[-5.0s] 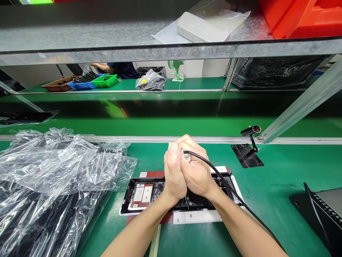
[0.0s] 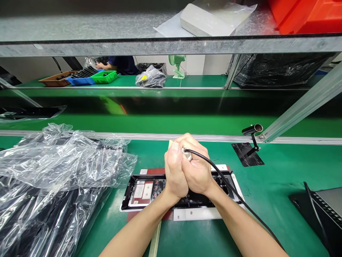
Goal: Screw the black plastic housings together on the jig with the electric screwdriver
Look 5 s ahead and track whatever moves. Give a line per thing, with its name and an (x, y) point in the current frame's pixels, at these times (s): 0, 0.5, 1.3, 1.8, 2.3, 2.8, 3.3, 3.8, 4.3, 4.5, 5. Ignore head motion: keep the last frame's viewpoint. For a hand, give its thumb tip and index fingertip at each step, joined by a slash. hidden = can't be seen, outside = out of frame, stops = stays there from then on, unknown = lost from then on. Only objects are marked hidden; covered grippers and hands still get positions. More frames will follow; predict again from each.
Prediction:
right hand: (173, 150)/(179, 161) (175, 149)/(180, 161) (174, 150)/(180, 161) (175, 149)/(181, 162) (177, 150)/(181, 162) (175, 150)/(181, 163) (175, 150)/(180, 163) (175, 150)/(180, 163) (175, 150)/(179, 164) (175, 150)/(178, 163) (173, 149)/(172, 158)

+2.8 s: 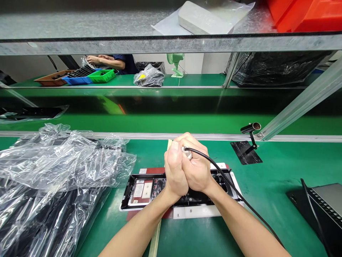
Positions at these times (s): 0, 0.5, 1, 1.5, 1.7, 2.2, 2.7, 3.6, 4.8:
corded tool with yellow handle: (188, 154) (187, 155) (186, 155) (186, 155) (186, 155) (186, 155) (179, 165) (172, 172) (171, 172)
left hand: (177, 141)/(188, 160) (175, 143)/(189, 160) (174, 143)/(185, 161) (174, 144)/(188, 160) (174, 143)/(190, 158) (174, 142)/(192, 155) (165, 163)/(168, 169) (173, 191)/(168, 190) (172, 189)/(167, 189)
right hand: (174, 149)/(180, 161) (174, 149)/(179, 161) (174, 149)/(179, 162) (173, 149)/(178, 162) (174, 149)/(177, 162) (171, 147)/(171, 157) (176, 147)/(180, 164) (181, 144)/(182, 165) (179, 145)/(183, 168)

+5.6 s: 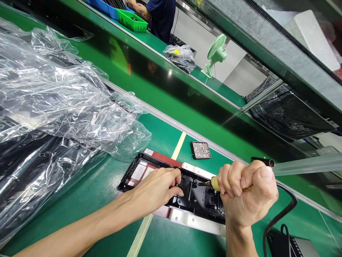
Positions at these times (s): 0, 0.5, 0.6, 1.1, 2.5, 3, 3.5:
right hand: (259, 163)/(248, 188) (259, 165)/(247, 189) (261, 166)/(249, 191) (259, 165)/(249, 190) (262, 167)/(250, 192) (258, 168)/(249, 192) (256, 169)/(249, 194)

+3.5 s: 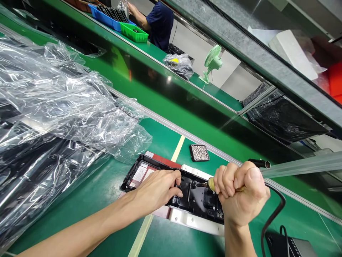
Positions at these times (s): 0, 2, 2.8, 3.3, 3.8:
corded tool with yellow handle: (219, 184) (300, 167) (287, 170) stops
black plastic housing: (178, 190) (178, 190) (177, 190) (186, 193) (191, 196)
clear plastic bag: (79, 114) (79, 114) (79, 114) (79, 114) (81, 97)
left hand: (180, 191)/(176, 188) (180, 190)/(174, 189) (179, 187)/(170, 186) (115, 138)/(117, 106) (113, 125)/(106, 122)
right hand: (246, 166)/(240, 188) (333, 165)/(309, 167) (224, 201)/(224, 195) (240, 209)/(235, 201) (245, 215)/(240, 208)

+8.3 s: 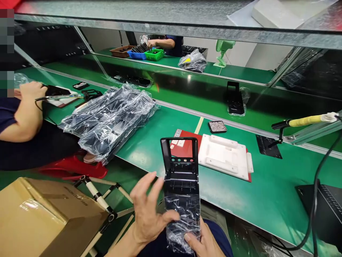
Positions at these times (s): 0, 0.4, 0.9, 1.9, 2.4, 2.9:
black plastic housing: (182, 191) (185, 187) (164, 154) (94, 111) (132, 119) (171, 128)
clear plastic bag: (183, 221) (184, 224) (177, 190) (178, 136) (184, 131) (179, 104)
left hand: (174, 209)/(163, 180) (173, 217)/(179, 210) (163, 164)/(163, 160) (110, 117)/(103, 117) unknown
right hand: (187, 232)/(188, 208) (189, 222)/(187, 208) (192, 200)/(187, 168) (225, 128)/(223, 134) (187, 99)/(187, 102) (217, 127)/(215, 134)

